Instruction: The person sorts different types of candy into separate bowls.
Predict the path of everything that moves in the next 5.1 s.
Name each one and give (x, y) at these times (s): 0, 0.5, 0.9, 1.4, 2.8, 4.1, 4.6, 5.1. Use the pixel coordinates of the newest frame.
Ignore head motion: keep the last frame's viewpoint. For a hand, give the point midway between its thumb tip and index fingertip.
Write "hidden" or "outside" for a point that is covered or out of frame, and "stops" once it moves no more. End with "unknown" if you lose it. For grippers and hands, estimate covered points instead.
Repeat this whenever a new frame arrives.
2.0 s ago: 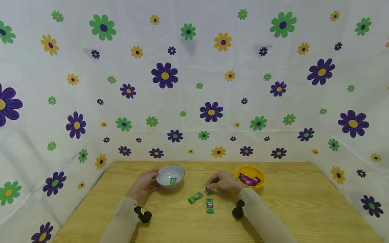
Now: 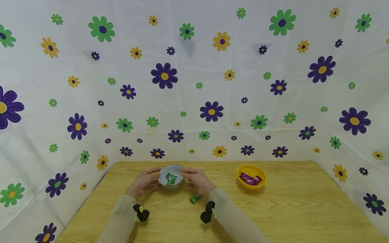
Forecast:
green wrapped candy: (211, 205) (211, 205) (211, 205) (211, 205) (212, 204) (206, 196) (199, 191) (188, 182)
right hand: (176, 169) (180, 169) (185, 175) (195, 185) (203, 196) (200, 188) (194, 181) (184, 175)

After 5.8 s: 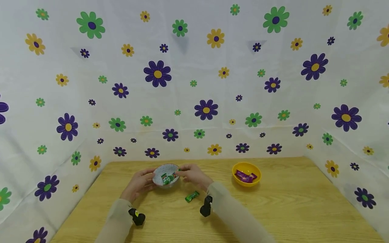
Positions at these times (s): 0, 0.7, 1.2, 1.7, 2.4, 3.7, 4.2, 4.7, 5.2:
green wrapped candy: (192, 196) (192, 196) (192, 196) (192, 196) (192, 196) (190, 194) (186, 186) (175, 178) (169, 176)
right hand: (171, 168) (170, 168) (173, 168) (178, 175) (185, 187) (186, 188) (182, 181) (172, 173) (167, 171)

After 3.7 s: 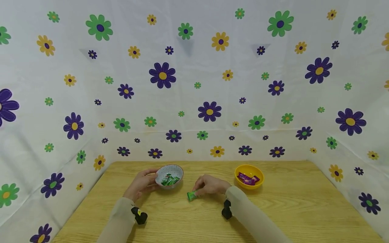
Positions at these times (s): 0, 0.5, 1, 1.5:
green wrapped candy: (193, 195) (188, 187) (177, 179) (171, 176)
right hand: (188, 189) (185, 182) (175, 174) (170, 172)

